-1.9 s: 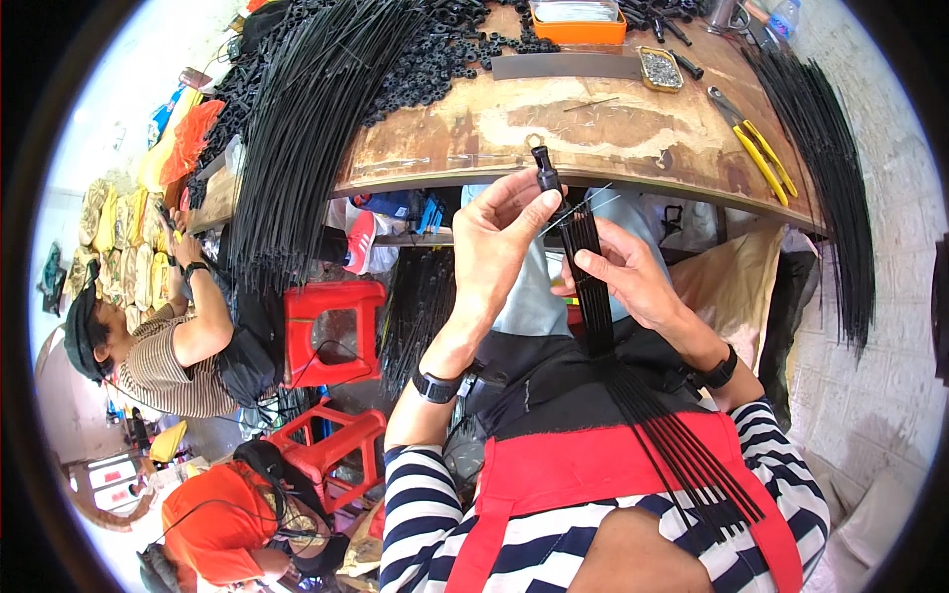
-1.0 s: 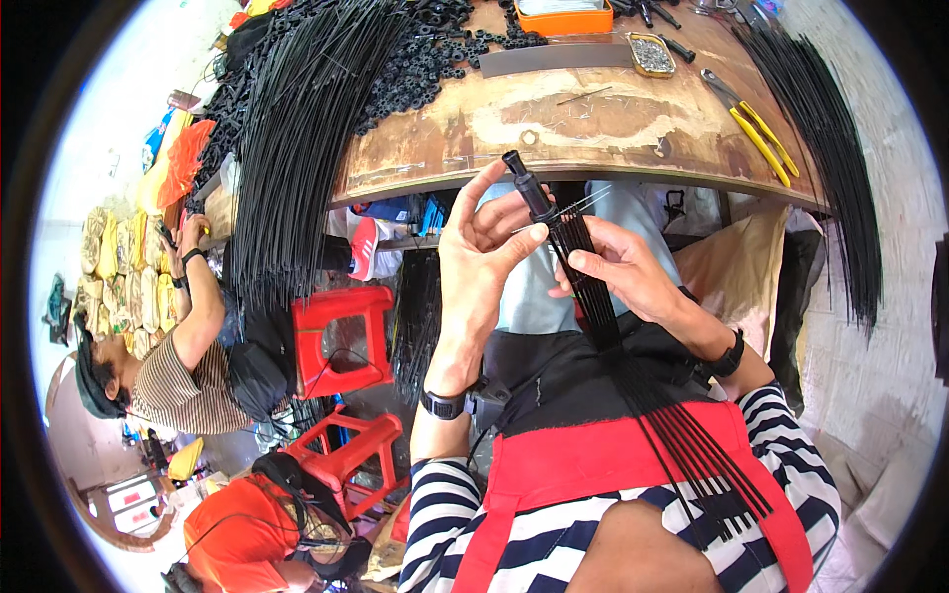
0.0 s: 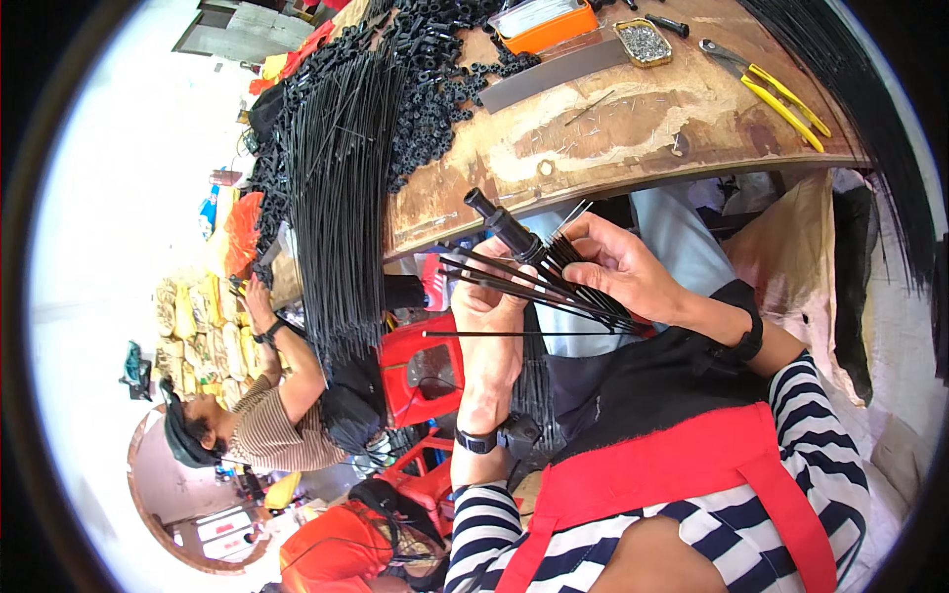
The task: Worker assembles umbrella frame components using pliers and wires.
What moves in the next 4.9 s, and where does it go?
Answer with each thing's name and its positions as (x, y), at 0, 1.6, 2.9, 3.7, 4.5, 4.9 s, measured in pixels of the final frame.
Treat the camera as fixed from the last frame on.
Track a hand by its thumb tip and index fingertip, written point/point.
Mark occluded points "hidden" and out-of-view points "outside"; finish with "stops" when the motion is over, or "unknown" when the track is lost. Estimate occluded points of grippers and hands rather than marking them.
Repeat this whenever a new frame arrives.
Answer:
black umbrella rib assembly with plastic hub: (543, 273) (556, 230) (539, 240) (536, 246) (542, 255) (542, 258)
left hand: (531, 269)/(509, 235) (558, 232)/(542, 213) (563, 229)/(557, 210) (573, 223)/(558, 206) (575, 240)/(574, 222) (573, 239)/(584, 231)
right hand: (566, 275)/(556, 249) (575, 230)/(565, 218) (572, 238)/(569, 229) (574, 240)/(565, 226) (578, 253)/(570, 248) (578, 255)/(544, 258)

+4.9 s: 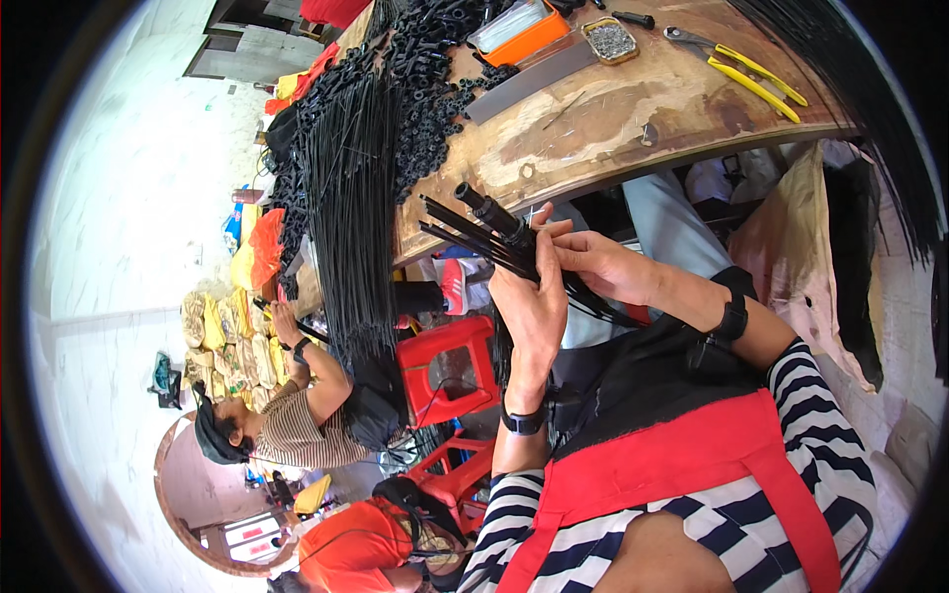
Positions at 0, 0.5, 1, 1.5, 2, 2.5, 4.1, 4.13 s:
black umbrella rib assembly with plastic hub: (520, 252) (494, 271) (535, 260) (528, 270) (528, 263) (536, 260) (521, 269) (520, 270)
yellow-handled pliers: (735, 67) (735, 67) (738, 67) (650, 255) (645, 262) (639, 243) (633, 287) (638, 293)
left hand: (544, 233)/(559, 225) (525, 265)/(528, 257) (575, 271)/(573, 230) (572, 275)/(580, 236) (573, 264)/(580, 227) (577, 272)/(582, 219) (543, 281)/(573, 231) (543, 278)/(573, 231)
right hand: (553, 248)/(526, 252) (683, 186)/(674, 173) (743, 63)/(742, 66) (690, 261)/(636, 220) (692, 251)/(632, 222) (670, 240)/(615, 205) (690, 341)/(680, 327) (689, 334)/(682, 307)

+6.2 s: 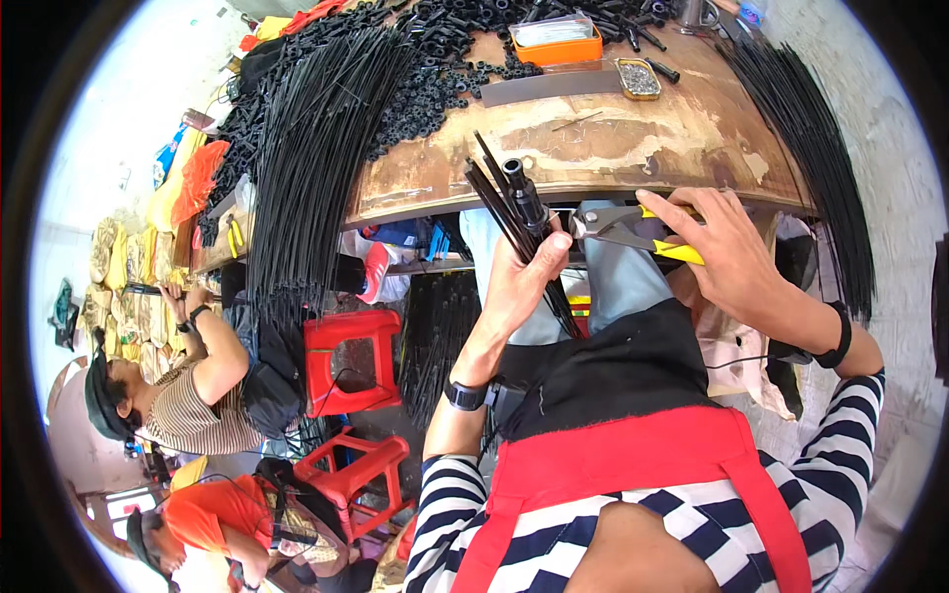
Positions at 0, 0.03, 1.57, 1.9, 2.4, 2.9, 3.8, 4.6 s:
black umbrella rib assembly with plastic hub: (528, 230) (529, 229) (546, 251) (525, 254) (547, 240) (553, 246) (532, 233) (519, 247)
yellow-handled pliers: (649, 231) (650, 231) (658, 221) (630, 202) (648, 258) (673, 280) (643, 241) (607, 279)
left hand: (567, 238)/(558, 242) (568, 239)/(559, 242) (586, 274)/(573, 263) (567, 265)/(556, 259) (584, 250)/(582, 256) (586, 261)/(582, 263) (569, 234)/(576, 204) (548, 251)/(552, 228)
right hand: (693, 246)/(650, 195) (693, 245)/(651, 195) (690, 211)/(642, 183) (664, 183)/(613, 169) (671, 278)/(641, 241) (693, 343)/(649, 281) (692, 259)/(674, 210) (617, 300)/(615, 305)

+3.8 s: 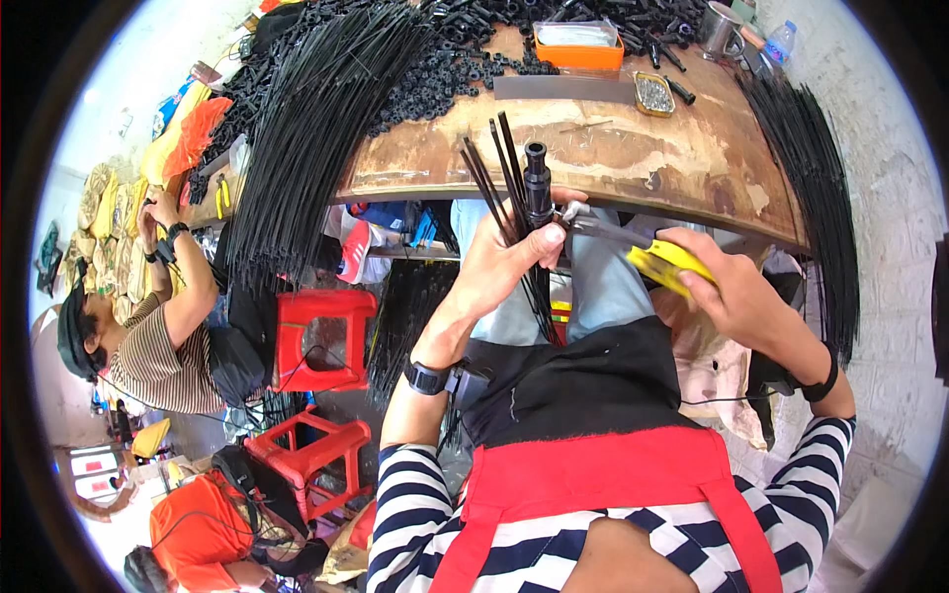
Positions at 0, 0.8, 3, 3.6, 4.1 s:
black umbrella rib assembly with plastic hub: (529, 225) (514, 237) (507, 200) (523, 193) (528, 221)
yellow-handled pliers: (641, 251) (596, 283) (657, 154) (645, 92) (661, 68)
left hand: (568, 231)/(578, 203) (544, 245)/(550, 223) (540, 211)/(540, 180) (549, 195)/(560, 197) (554, 226)/(559, 233)
right hand: (688, 275)/(676, 224) (605, 307)/(601, 311) (677, 165)/(673, 144) (667, 103)/(663, 94) (654, 94)/(652, 89)

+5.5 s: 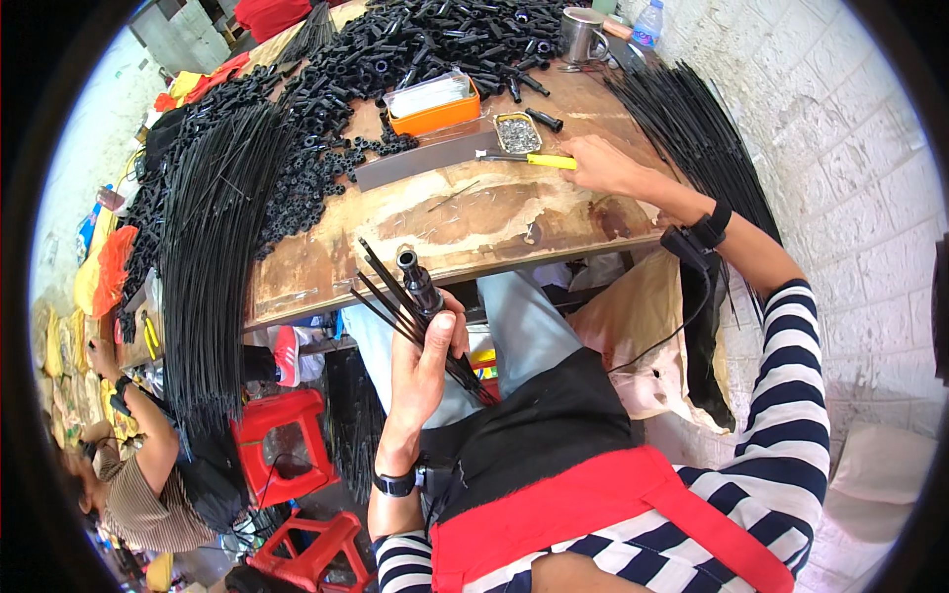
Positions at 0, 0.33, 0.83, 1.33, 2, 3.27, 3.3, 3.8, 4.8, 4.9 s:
black umbrella rib assembly with plastic hub: (423, 319) (407, 336) (422, 344) (425, 347) (419, 354) (382, 352) (382, 353) (408, 350) stops
yellow-handled pliers: (537, 159) (552, 156) (519, 285) (537, 296) (505, 359) (533, 321) (543, 330) (531, 345) stops
left hand: (448, 312)/(461, 315) (439, 324)/(450, 324) (420, 347)/(456, 298) (423, 358)/(456, 303) (435, 353)/(458, 303) (371, 359)/(419, 295) (372, 360)/(423, 298) (389, 351)/(459, 322) (387, 349)/(448, 312) (389, 347)/(450, 311)
right hand: (565, 171)/(567, 158) (543, 210)/(544, 210) (469, 333)/(465, 321) (473, 338)/(471, 328) (474, 341)/(457, 324) (544, 339)/(551, 332) (555, 344)/(559, 335) (555, 363)/(512, 331) (556, 355)/(517, 322) (559, 354)/(522, 324)

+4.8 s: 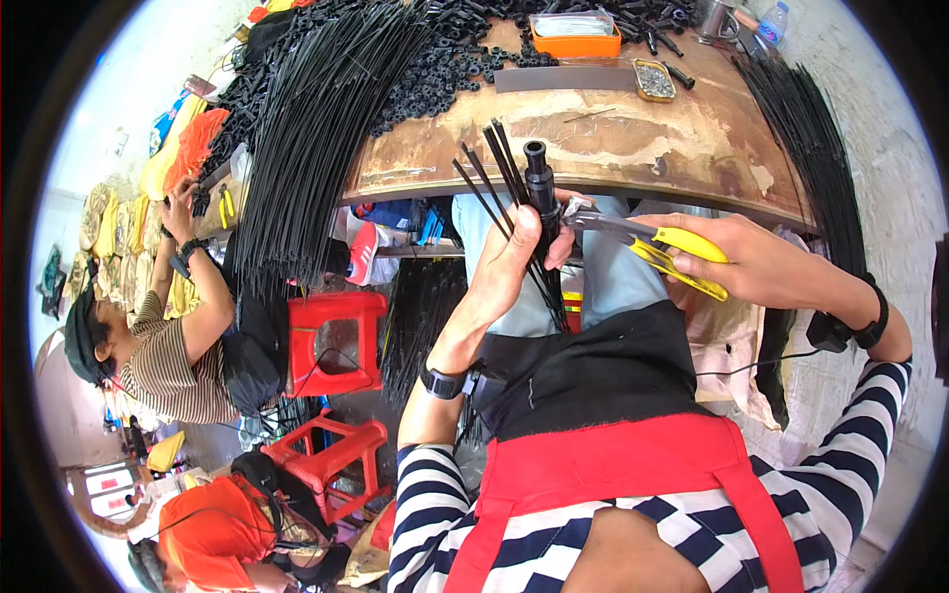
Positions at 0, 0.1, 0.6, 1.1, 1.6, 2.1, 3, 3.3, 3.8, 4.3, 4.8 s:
black umbrella rib assembly with plastic hub: (535, 222) (539, 221) (500, 216) (498, 216) (503, 220) (518, 211) (513, 201) (528, 200) (540, 209) (518, 219) (504, 219)
yellow-handled pliers: (649, 245) (657, 244) (645, 227) (602, 210) (601, 208) (626, 196) (670, 148) (663, 231) (650, 233) (594, 286) (646, 195)
left hand: (531, 206)/(584, 201) (534, 204)/(585, 200) (498, 199)/(550, 185) (480, 194)/(528, 166) (485, 201)/(542, 185) (514, 193)/(550, 172) (505, 176)/(555, 172) (521, 179)/(555, 159) (534, 197)/(574, 198) (500, 198)/(556, 207) (485, 203)/(546, 208)
right hand: (682, 263)/(648, 227) (686, 262)/(652, 229) (672, 257)/(652, 233) (631, 235)/(602, 193) (633, 223)/(598, 176) (677, 206)/(632, 165) (712, 170)/(683, 135) (674, 234)/(658, 229) (670, 247)/(653, 234) (610, 308)/(593, 283) (643, 221)/(644, 198)

